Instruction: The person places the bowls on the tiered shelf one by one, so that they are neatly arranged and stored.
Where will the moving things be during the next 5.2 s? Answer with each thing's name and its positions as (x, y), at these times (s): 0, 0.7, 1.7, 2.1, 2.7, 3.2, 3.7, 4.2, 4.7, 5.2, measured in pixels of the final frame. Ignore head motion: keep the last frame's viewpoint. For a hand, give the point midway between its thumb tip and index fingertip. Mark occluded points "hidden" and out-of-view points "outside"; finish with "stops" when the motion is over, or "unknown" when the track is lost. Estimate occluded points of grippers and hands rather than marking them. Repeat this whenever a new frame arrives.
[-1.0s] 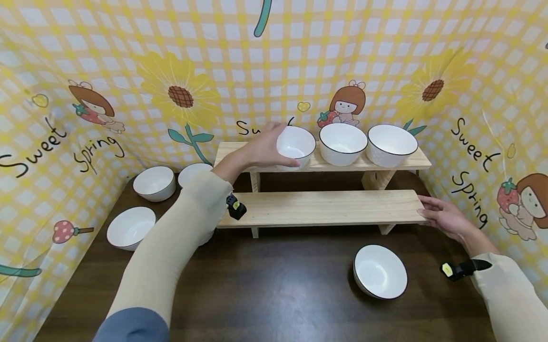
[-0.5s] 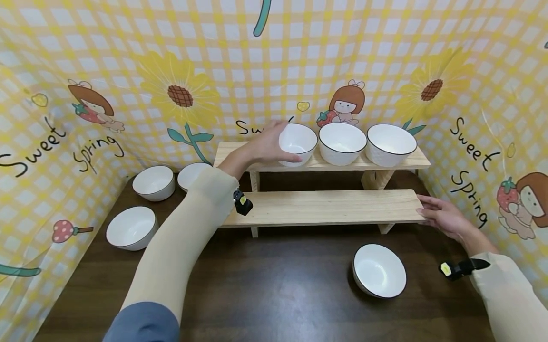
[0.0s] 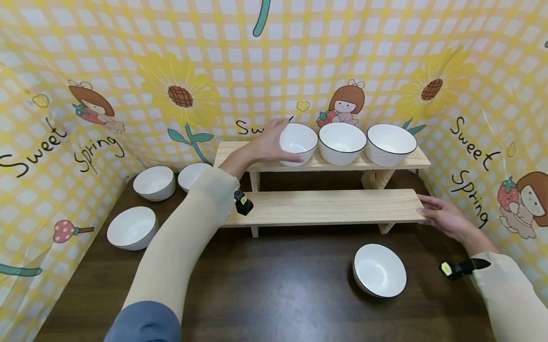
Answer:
left hand: (288, 139) (290, 125) (303, 197) (315, 219) (340, 241) (360, 259) (371, 268) stops

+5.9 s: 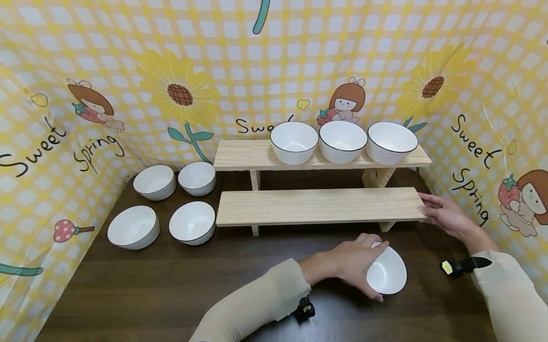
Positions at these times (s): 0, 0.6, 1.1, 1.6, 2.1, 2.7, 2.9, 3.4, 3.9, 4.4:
white bowl with dark rim: (382, 268) (373, 254) (355, 239) (333, 226) (310, 212) (272, 193) (263, 186) (247, 166) (243, 152) (246, 148)
left hand: (375, 267) (366, 253) (348, 239) (327, 226) (304, 212) (267, 193) (259, 186) (244, 164) (238, 150) (241, 144)

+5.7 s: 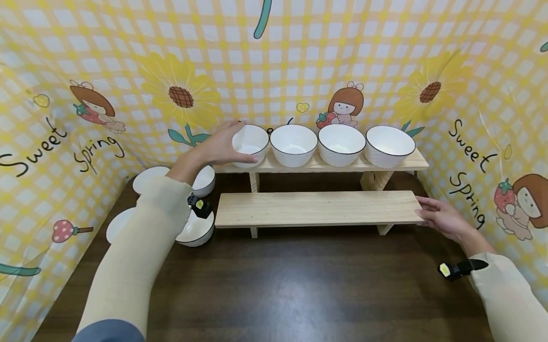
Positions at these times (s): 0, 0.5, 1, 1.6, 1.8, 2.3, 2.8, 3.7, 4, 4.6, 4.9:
left hand: (243, 140) (238, 135) (225, 139) (197, 155) (187, 162) (157, 179) (123, 198) (117, 221) (123, 220) (127, 222) (127, 222)

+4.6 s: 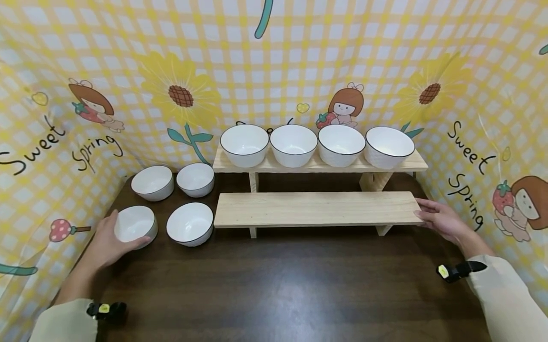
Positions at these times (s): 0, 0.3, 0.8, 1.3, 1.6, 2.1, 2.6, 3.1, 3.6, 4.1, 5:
white bowl with dark rim: (134, 227) (134, 227) (131, 227) (125, 221) (125, 217) (133, 213) (147, 210) (167, 209) (184, 208) (200, 208) (245, 208)
left hand: (126, 222) (126, 222) (122, 221) (118, 216) (120, 212) (127, 210) (140, 207) (160, 205) (177, 203) (194, 203) (238, 203)

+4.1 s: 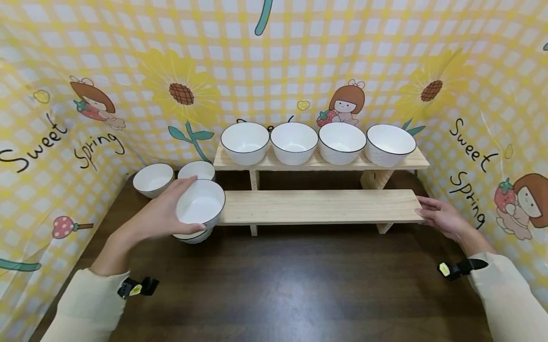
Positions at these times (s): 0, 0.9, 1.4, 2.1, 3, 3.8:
white bowl with dark rim: (200, 205) (245, 206) (274, 205) (314, 207) (360, 208) (387, 204)
left hand: (195, 201) (238, 201) (265, 200) (305, 201) (349, 202) (376, 199)

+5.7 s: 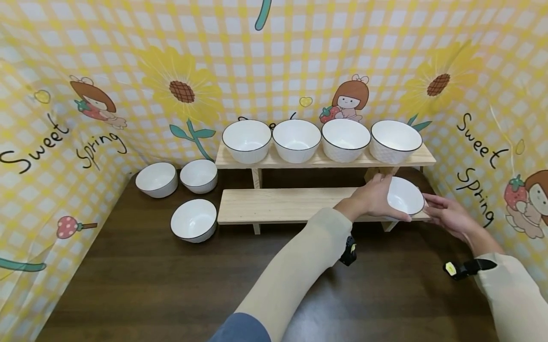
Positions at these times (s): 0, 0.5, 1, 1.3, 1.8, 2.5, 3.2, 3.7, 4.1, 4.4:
left hand: (391, 194) (391, 193) (393, 190) (394, 195) (391, 207) (366, 224) (320, 228) (289, 226) unknown

